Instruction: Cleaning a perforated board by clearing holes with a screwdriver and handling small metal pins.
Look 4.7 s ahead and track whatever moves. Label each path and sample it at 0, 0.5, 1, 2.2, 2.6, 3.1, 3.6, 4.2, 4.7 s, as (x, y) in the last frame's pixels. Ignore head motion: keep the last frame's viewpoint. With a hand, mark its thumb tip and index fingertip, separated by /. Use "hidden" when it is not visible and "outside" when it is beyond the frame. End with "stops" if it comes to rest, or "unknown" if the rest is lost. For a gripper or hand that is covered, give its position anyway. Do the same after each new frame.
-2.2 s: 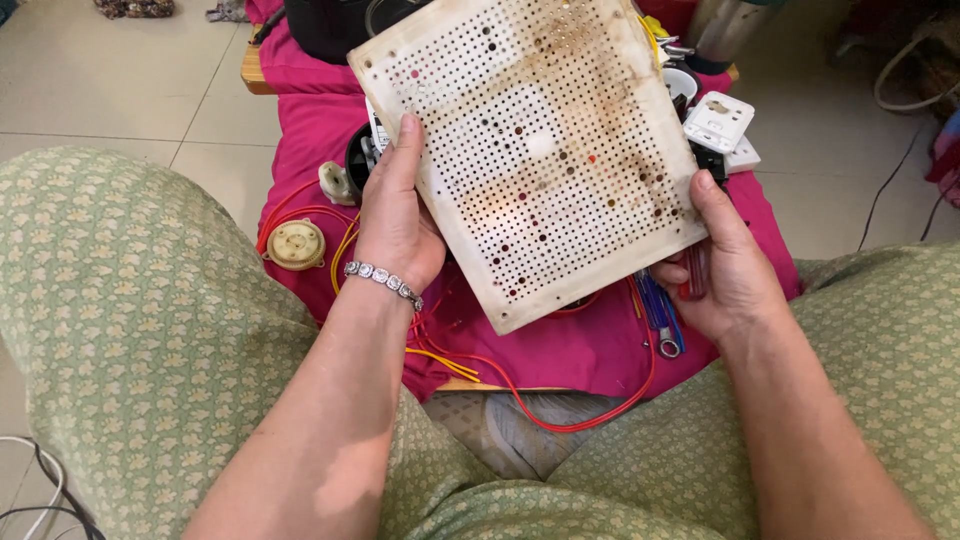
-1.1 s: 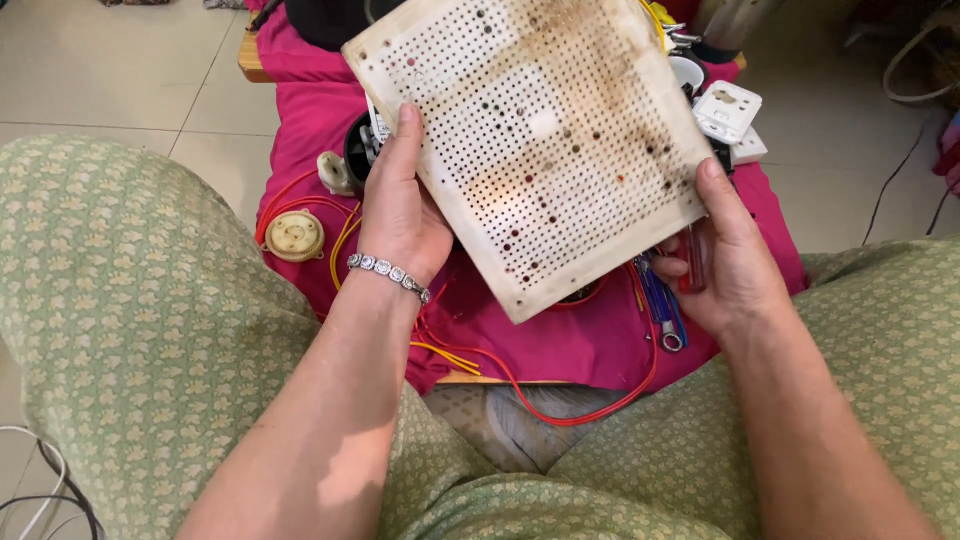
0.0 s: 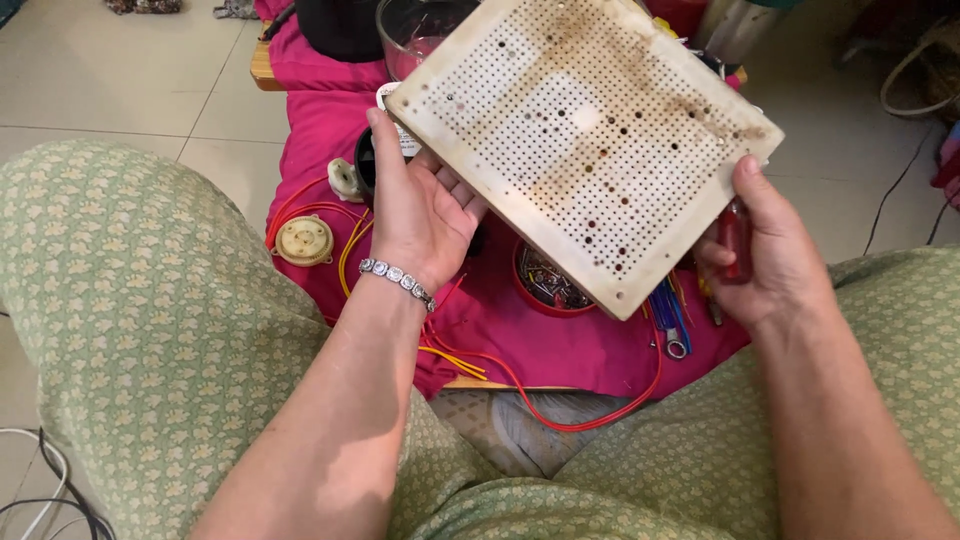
white perforated board: (585, 127) (620, 175) (609, 240) (594, 215) (596, 216) (596, 214) (594, 261) (600, 285) (600, 286)
red-handled screwdriver: (734, 218) (788, 217) (771, 228) (663, 296) (665, 298) (670, 298) (663, 307) (663, 314) (666, 292)
left hand: (370, 117)/(470, 122) (423, 111)/(464, 120) (488, 156)/(501, 159) (489, 147)/(491, 152) (492, 147)/(494, 153) (491, 149)/(494, 146) (503, 183)/(481, 171) (510, 214)/(494, 195) (502, 209)/(499, 180)
right hand: (746, 157)/(720, 177) (791, 170)/(780, 162) (761, 180)/(753, 170) (657, 318)/(637, 255) (660, 315)/(640, 258) (661, 313)/(642, 258) (654, 318)/(638, 270) (653, 323)/(635, 287) (663, 301)/(641, 266)

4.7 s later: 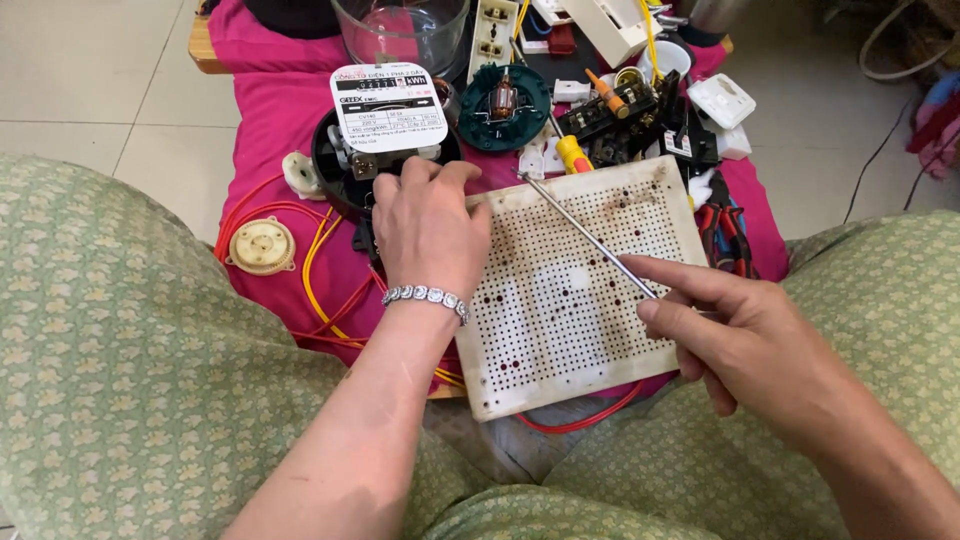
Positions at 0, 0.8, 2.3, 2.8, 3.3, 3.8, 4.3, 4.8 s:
red-handled screwdriver: (651, 297) (753, 131) (752, 135) (692, 108) (760, 121) (749, 111) (746, 122) (698, 165)
white rounded socket back plate: (722, 100) (722, 100) (708, 85) (622, 92) (588, 100) stops
white multi-outlet socket: (734, 141) (734, 141) (734, 141) (734, 141) (716, 122) (709, 105) stops
left hand: (475, 207)/(471, 175) (517, 161)/(519, 152) (543, 168)/(544, 156) (545, 169)/(546, 156) (542, 168)/(543, 154) (542, 169)/(544, 156) (535, 171)/(529, 149) (508, 163)/(508, 152)
right hand: (648, 309)/(625, 268) (730, 133)/(721, 141) (735, 96)/(738, 102) (657, 90)/(655, 84) (733, 122)/(752, 122) (721, 113)/(737, 98) (715, 121)/(735, 119) (695, 182)/(687, 139)

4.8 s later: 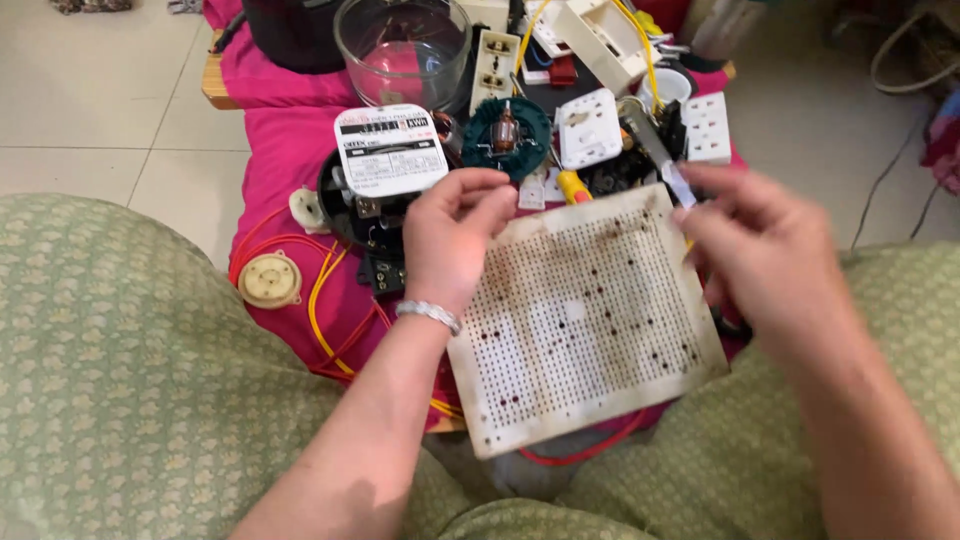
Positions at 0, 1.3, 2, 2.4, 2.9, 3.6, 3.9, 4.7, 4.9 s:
white perforated board: (579, 318) (579, 318) (579, 318) (579, 318) (579, 318) (579, 318) (579, 318) (573, 303) (557, 275)
red-handled screwdriver: (690, 202) (651, 370) (594, 399) (604, 434) (584, 396) (597, 387) (610, 382) (665, 416) (669, 425)
small metal pin: hidden (498, 233) (494, 244) (527, 268) (504, 246) (498, 251) (498, 243) (514, 235) (511, 225)
left hand: (506, 199)/(506, 187) (483, 231)/(501, 217) (483, 237)/(492, 229) (516, 262)/(520, 251) (496, 241)/(497, 233) (494, 245)/(496, 232) (468, 225)/(468, 214) (489, 248)/(494, 214) (465, 223)/(467, 184)
right hand: (688, 219)/(680, 176) (662, 384)/(625, 340) (600, 413)/(569, 361) (562, 363)/(553, 294) (521, 299)/(505, 247) (521, 290)/(505, 251) (530, 283)/(518, 246) (558, 282)/(524, 238) (561, 279)/(530, 226)

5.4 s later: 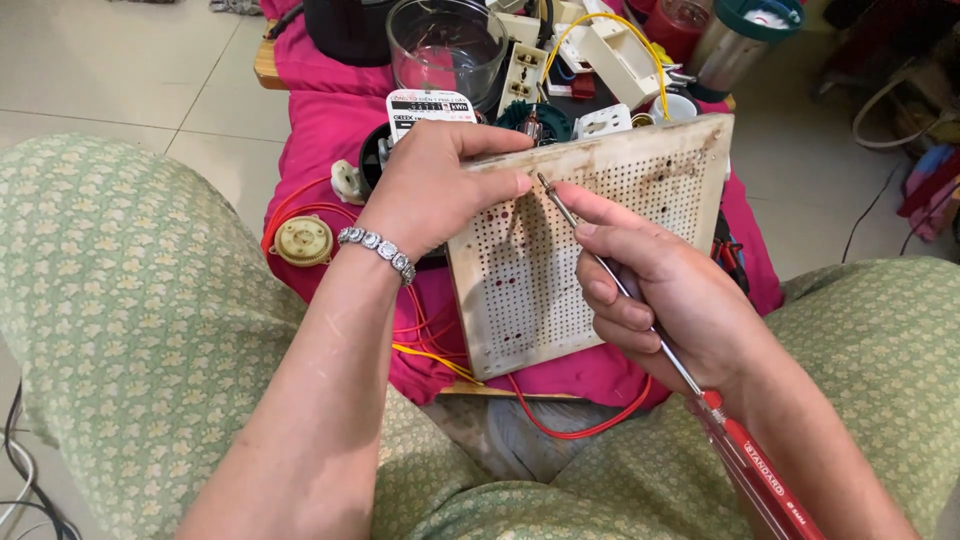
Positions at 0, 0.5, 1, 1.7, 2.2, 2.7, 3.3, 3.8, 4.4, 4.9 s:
white perforated board: (588, 247) (596, 247) (601, 241) (601, 240) (608, 243) (616, 242) (607, 245) (601, 244) (594, 248) (591, 258)
red-handled screwdriver: (687, 375) (711, 369) (689, 376) (690, 371) (730, 361) (687, 386) (686, 380) (669, 385) (669, 382) (675, 356)
small metal pin: (542, 179) (541, 179) (552, 174) (548, 169) (568, 179) (576, 180) (572, 182) (564, 181) (559, 183) (540, 191)
left hand: (515, 187)/(521, 147) (522, 190)/(532, 148) (526, 190)/(555, 161) (523, 186)/(562, 130) (552, 178)/(562, 169) (563, 179)/(575, 172) (556, 183)/(570, 174) (556, 178)/(564, 174) (547, 186)/(559, 175) (539, 194)/(539, 186)
right hand: (592, 229)/(553, 186) (602, 227)/(557, 189) (597, 219)/(564, 180) (593, 212)/(551, 205) (619, 203)/(583, 198) (606, 201)/(579, 225) (590, 202)/(568, 223) (586, 192)/(559, 212) (576, 190)/(561, 205) (568, 189)/(558, 201)

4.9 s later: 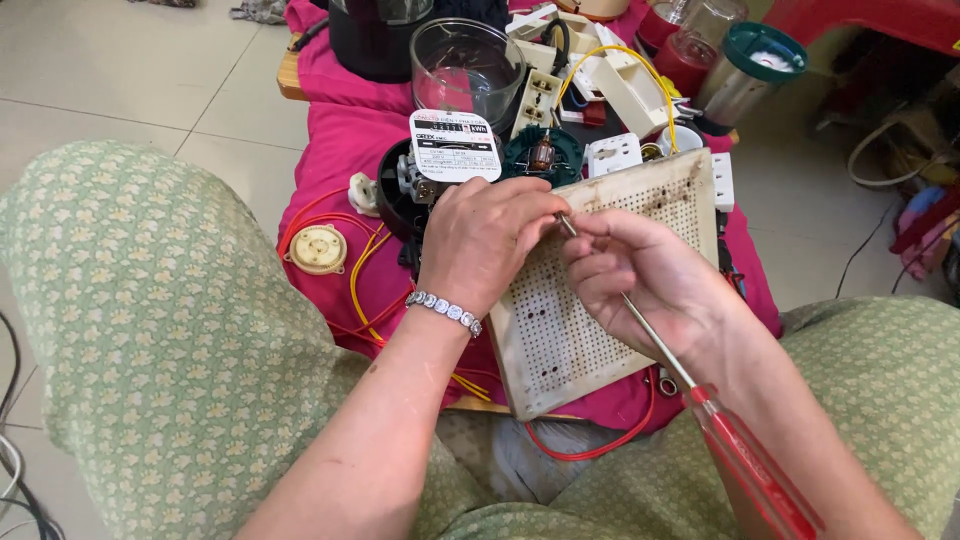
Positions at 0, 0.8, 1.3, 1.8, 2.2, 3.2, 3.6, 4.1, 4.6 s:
white perforated board: (603, 280) (613, 276) (614, 281) (618, 307) (618, 327) stops
red-handled screwdriver: (687, 381) (642, 420) (645, 376) (625, 327) (682, 129) (635, 139) (634, 133) (630, 138) (645, 146)
small metal pin: (558, 214) (543, 201) (547, 205) (544, 229) (549, 245) stops
left hand: (557, 218)/(557, 210) (543, 213)/(541, 199) (538, 217)/(541, 204) (538, 244)/(539, 232) (544, 256)/(547, 248) (544, 254)/(547, 249) (544, 256)/(547, 249) (544, 258)/(548, 249) (562, 257)/(554, 243)
right hand: (587, 215)/(576, 225) (641, 304)/(628, 286) (633, 317)/(625, 306) (615, 240)/(594, 229) (622, 203)/(604, 199) (579, 203)/(571, 209) (578, 200)/(573, 208) (568, 205)/(579, 218) (569, 207)/(581, 219)

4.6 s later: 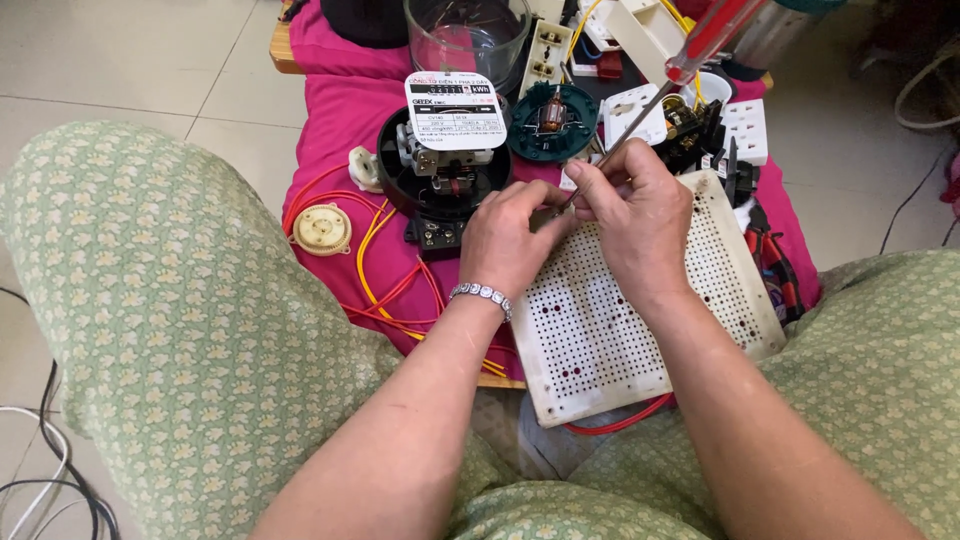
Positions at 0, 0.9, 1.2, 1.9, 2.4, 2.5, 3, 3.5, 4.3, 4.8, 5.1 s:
white perforated board: (639, 295) (639, 295) (639, 295) (639, 295) (639, 295) (639, 295) (639, 295) (639, 295) (625, 296) (622, 286) (649, 230)
red-handled screwdriver: (663, 90) (709, 117) (711, 131) (725, 128) (735, 139) (729, 140) (728, 164) (733, 209) (695, 229) (774, 215) (831, 207)
small metal pin: (562, 212) (559, 207) (558, 211) (554, 210) (554, 210) (554, 210) hidden hidden hidden hidden (611, 126)
left hand: (573, 220)/(564, 206) (564, 218)/(559, 207) (564, 218)/(558, 210) (568, 223)/(562, 183) (570, 229)/(566, 191) (572, 227)/(569, 195) (569, 217)/(574, 205) (570, 219)/(569, 211) (528, 224)/(482, 202) (526, 228)/(486, 191) (526, 177)/(508, 138)
right hand: (579, 164)/(592, 178) (584, 181)/(590, 178) (590, 187)/(589, 182) (593, 179)/(597, 182) (600, 179)/(600, 188) (593, 182)/(596, 189) (622, 198)/(644, 145) (879, 146)/(747, 172) (676, 227)/(660, 202) (708, 225)/(754, 226) (769, 203)/(785, 204)

